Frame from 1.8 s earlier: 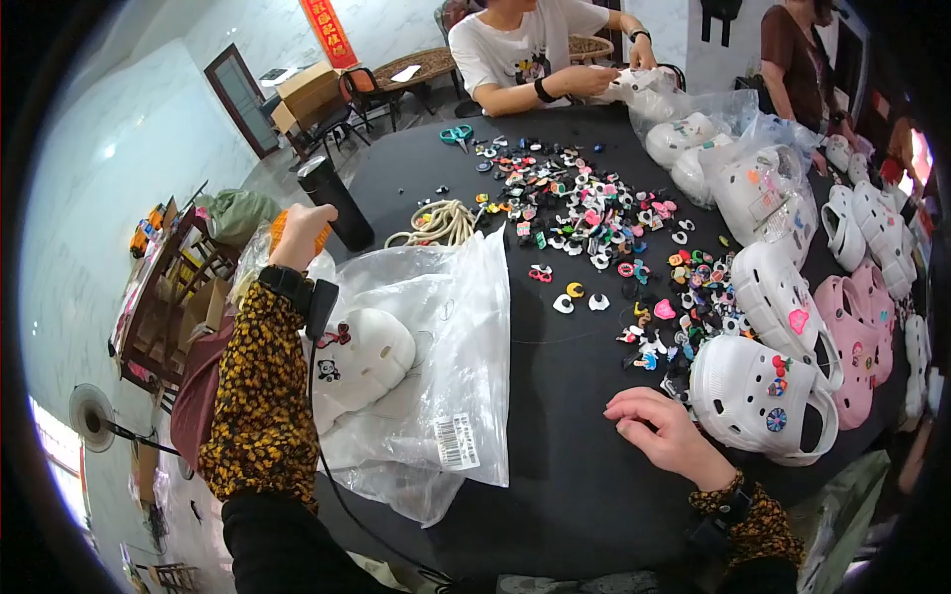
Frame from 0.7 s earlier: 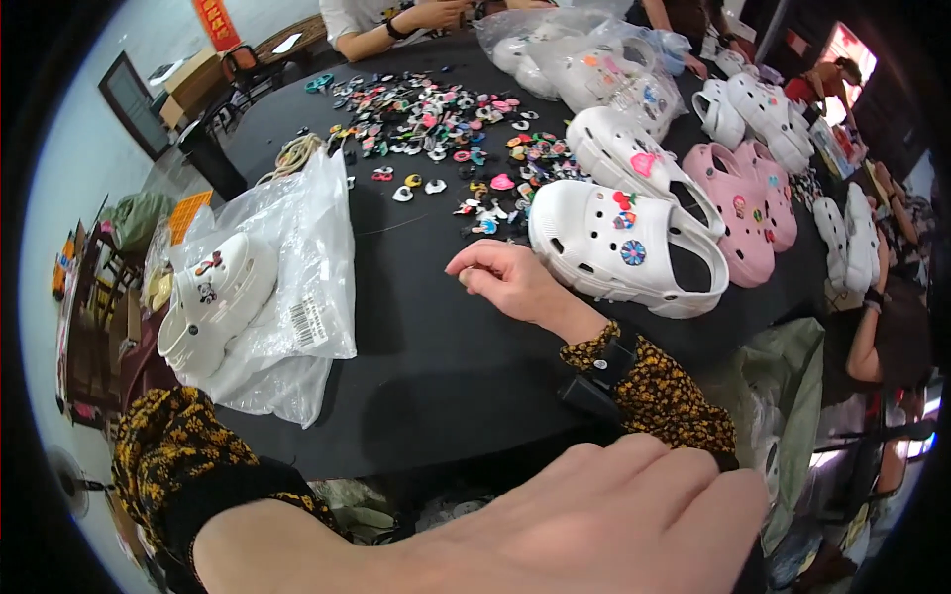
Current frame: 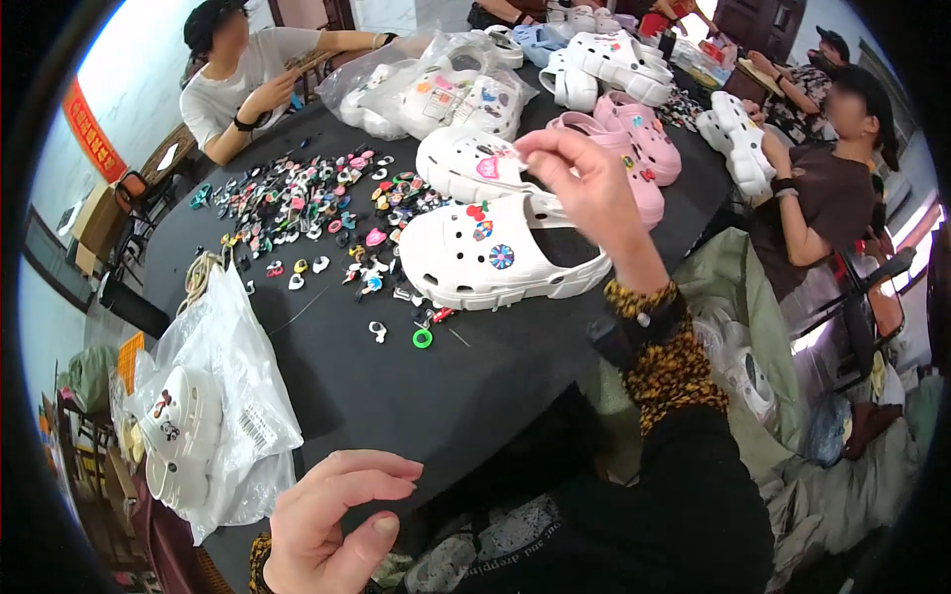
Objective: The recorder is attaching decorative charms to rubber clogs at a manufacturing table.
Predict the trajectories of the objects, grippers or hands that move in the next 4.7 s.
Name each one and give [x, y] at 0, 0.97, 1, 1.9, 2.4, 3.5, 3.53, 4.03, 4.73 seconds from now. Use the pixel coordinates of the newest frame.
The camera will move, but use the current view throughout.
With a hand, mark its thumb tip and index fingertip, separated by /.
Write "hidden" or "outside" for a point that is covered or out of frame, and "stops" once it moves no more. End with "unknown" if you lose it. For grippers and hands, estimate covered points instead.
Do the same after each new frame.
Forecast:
white clog with cherry and blue charms: [498, 255] [427, 254] [414, 263] [300, 382] stops
white clog with pink and butterfly charms: [486, 168] [471, 163] [461, 168] [372, 364] [384, 361] [387, 374] [385, 374] [382, 374] [367, 389]
left hand: [400, 518]/[406, 493] [443, 372]/[441, 343] [430, 368]/[433, 343] [261, 436]/[246, 395] [340, 426]/[336, 403] [339, 432]/[349, 400] [338, 433]/[348, 400] [332, 432]/[351, 386] [277, 479]/[304, 406]
right hand: [533, 162]/[520, 151] [509, 232]/[526, 219] [501, 245]/[512, 226] [383, 530]/[308, 453] [403, 472]/[350, 424] [408, 250]/[389, 242] [403, 260]/[383, 249] [417, 215]/[399, 207] [453, 205]/[449, 202]

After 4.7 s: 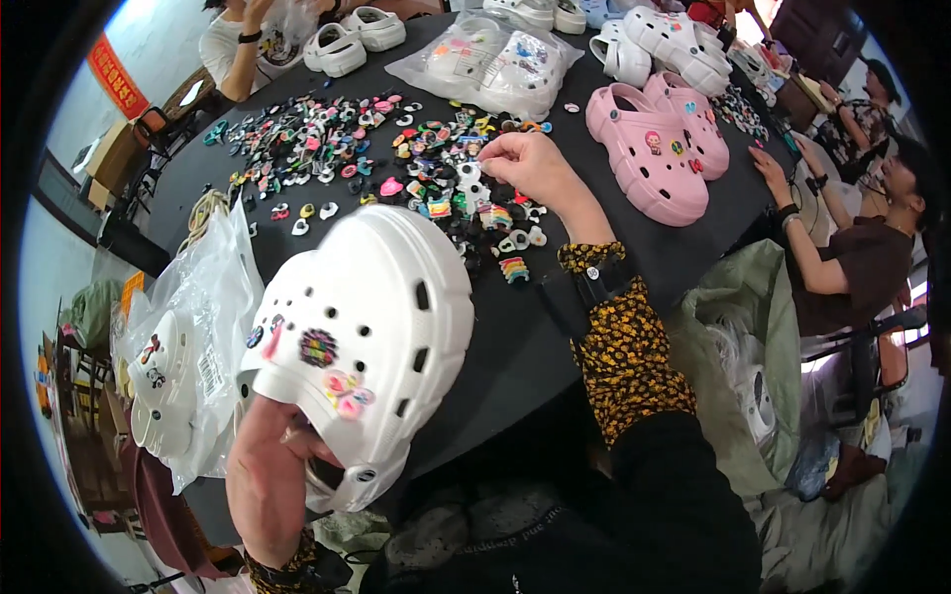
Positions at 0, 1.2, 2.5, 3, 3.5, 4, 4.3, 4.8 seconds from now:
white clog with pink and butterfly charms: [361, 356] [415, 389] [414, 388] [413, 388] [409, 387] stops
rainbow lollipop charm with yellow bow: hidden hidden [440, 226] [408, 305] [415, 318] [415, 327] [414, 322] [409, 327]
left hand: [248, 458]/[291, 369] [400, 461]/[366, 402] [391, 455]/[361, 399] [392, 452]/[374, 396] [381, 451]/[374, 392] [382, 454]/[376, 389] [377, 458]/[374, 389] [375, 459]/[373, 390]
right hand: [485, 162]/[481, 158] [452, 248]/[453, 245] [447, 225]/[438, 219] [423, 301]/[414, 296] [433, 319]/[424, 312] [434, 335]/[423, 324] [437, 332]/[419, 316] [432, 334]/[423, 324]

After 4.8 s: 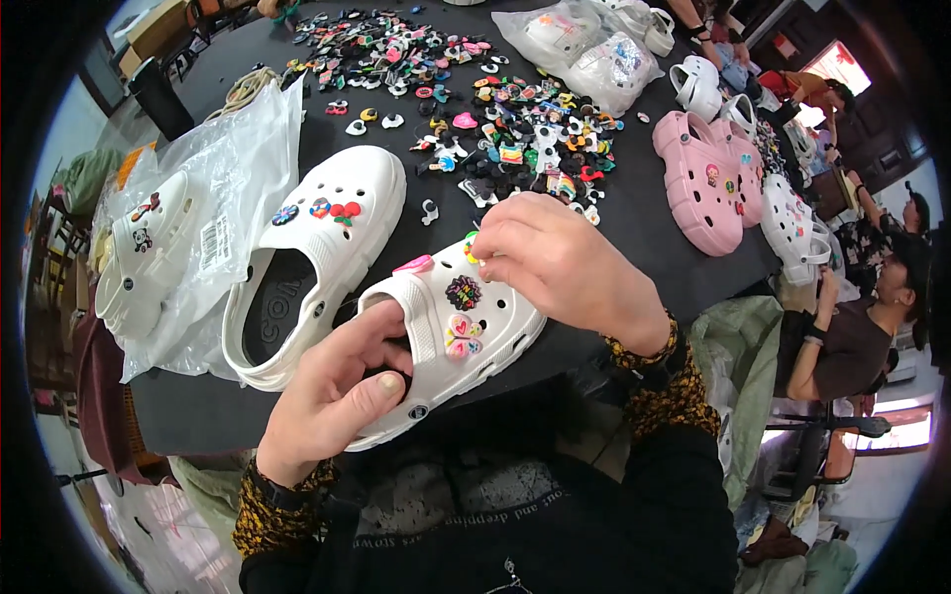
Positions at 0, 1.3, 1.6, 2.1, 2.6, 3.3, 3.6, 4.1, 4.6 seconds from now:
rainbow lollipop charm with yellow bow: [471, 252] [482, 248] [474, 253] [480, 263] [477, 260] [477, 262] [473, 270] [466, 274] [474, 257]
left hand: [401, 385]/[409, 309] [388, 384]/[402, 308] [390, 387]/[404, 306] [396, 405]/[411, 313] [396, 409]/[410, 313] [397, 409]/[410, 315] [400, 409]/[415, 318] [402, 406]/[419, 322] [393, 372]/[410, 306]
right hand: [492, 267]/[489, 254] [510, 244]/[501, 237] [506, 264]/[497, 254] [511, 279]/[499, 267] [500, 274]/[494, 264] [507, 268]/[493, 258] [521, 288]/[491, 276] [509, 301]/[484, 286] [503, 274]/[494, 264]

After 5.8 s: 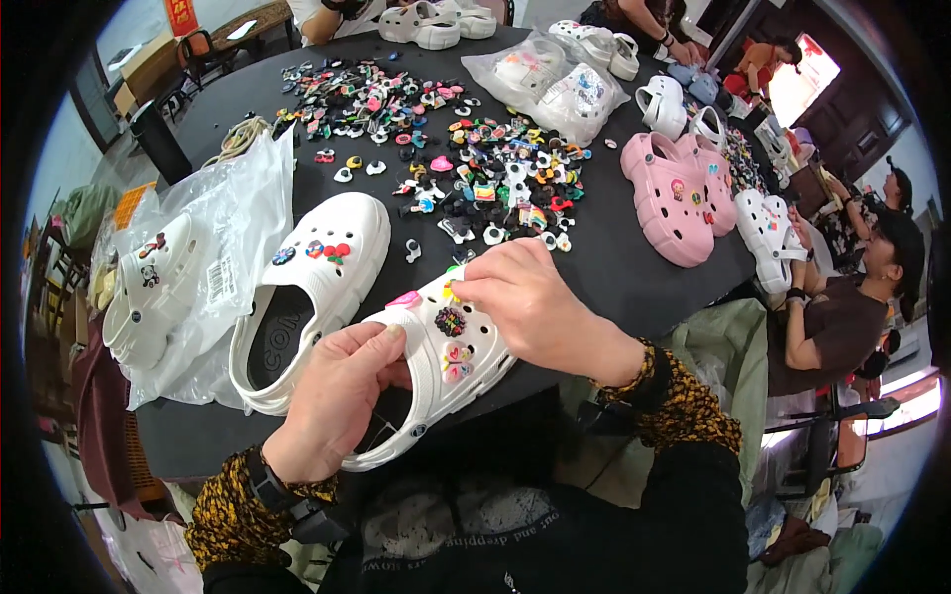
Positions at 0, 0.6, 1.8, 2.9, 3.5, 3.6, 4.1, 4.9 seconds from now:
left hand: [397, 330]/[417, 335] [395, 329]/[415, 336] [399, 330]/[418, 337] [408, 318]/[426, 300] [414, 318]/[430, 305] [416, 320]/[431, 301] [424, 329]/[442, 317] [360, 366]/[392, 343]
right hand: [480, 303]/[469, 293] [471, 294]/[471, 288] [471, 317]/[457, 303] [478, 280]/[476, 272] [486, 304]/[475, 294] [495, 308]/[477, 297] [485, 324]/[466, 308] [523, 278]/[497, 265]

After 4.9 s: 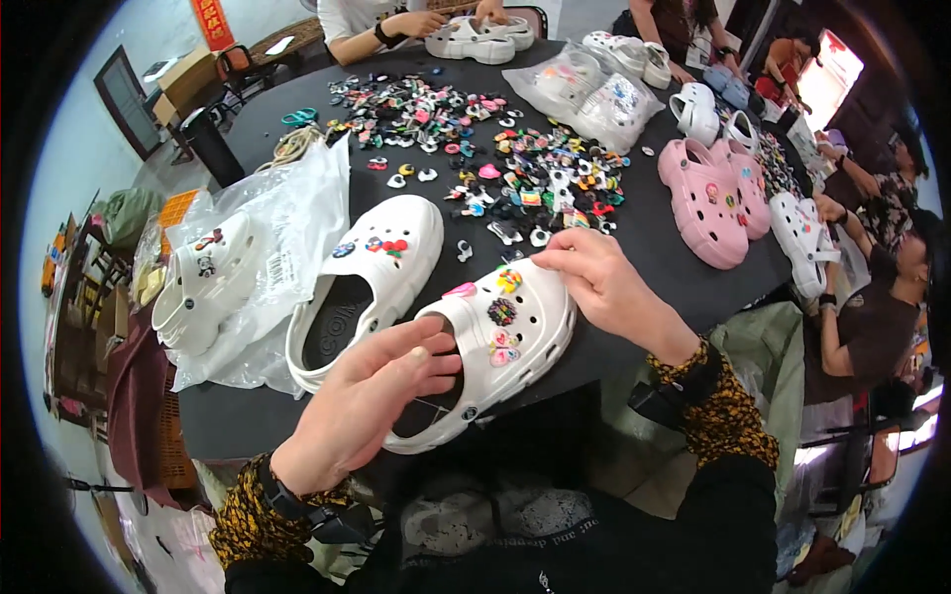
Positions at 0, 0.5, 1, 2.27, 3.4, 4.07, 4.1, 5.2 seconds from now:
white clog with cherry and blue charms: [366, 278] [371, 274] [392, 262] [395, 260] [392, 263] [396, 263] stops
left hand: [418, 344]/[447, 328] [395, 325]/[376, 304] [391, 315]/[395, 301] [398, 310]/[395, 296] [387, 321]/[386, 303] [391, 322]/[384, 301] [393, 321]/[385, 300] [400, 318]/[387, 299]
right hand: [568, 275]/[544, 263] [578, 237]/[556, 227] [577, 209]/[559, 202] [525, 182]/[515, 176] [549, 214]/[544, 206] [557, 196]/[556, 194] [559, 194]/[558, 190] [532, 221]/[530, 220]

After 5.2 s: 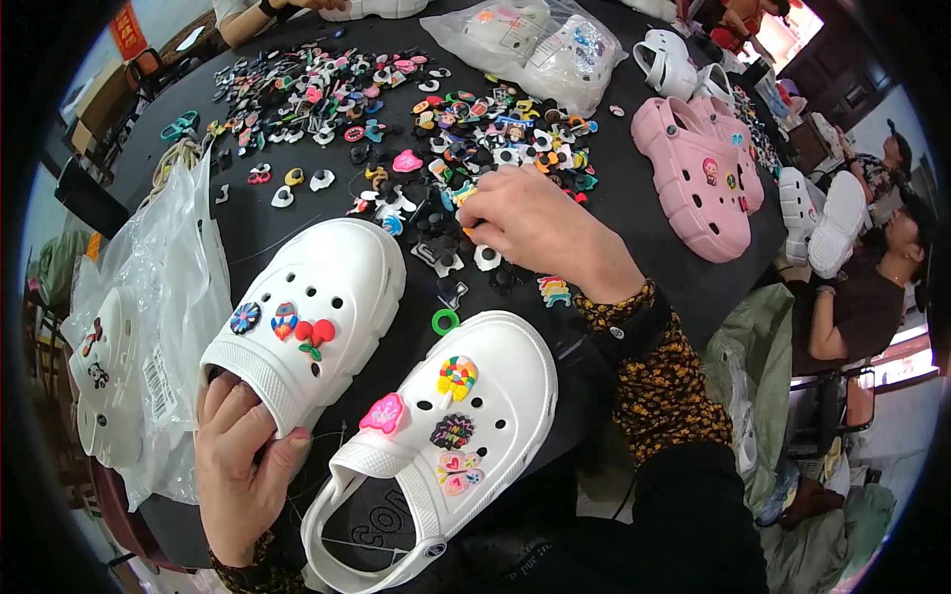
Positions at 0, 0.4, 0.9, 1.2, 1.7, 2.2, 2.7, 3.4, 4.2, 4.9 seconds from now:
white clog with cherry and blue charms: [290, 342] [290, 342] [292, 341] [290, 341] [284, 342] [273, 351] stops
small orange-yellow charm: [470, 232] [474, 222] [474, 228] [464, 223] [401, 208] [360, 240] [319, 274] [294, 267] [299, 269] [307, 275]
left hand: [312, 436]/[290, 404] [311, 438]/[290, 405] [311, 438]/[290, 402] [310, 436]/[290, 402] [314, 434]/[299, 413] [320, 429]/[304, 411] stops
right hand: [475, 228]/[471, 225] [482, 206]/[473, 208] [483, 218]/[467, 217] [481, 219]/[466, 217] [433, 194]/[409, 186] [326, 284]/[319, 267] [325, 272]/[311, 264] [305, 266]/[299, 248] [308, 262]/[314, 250] [344, 267]/[320, 272]

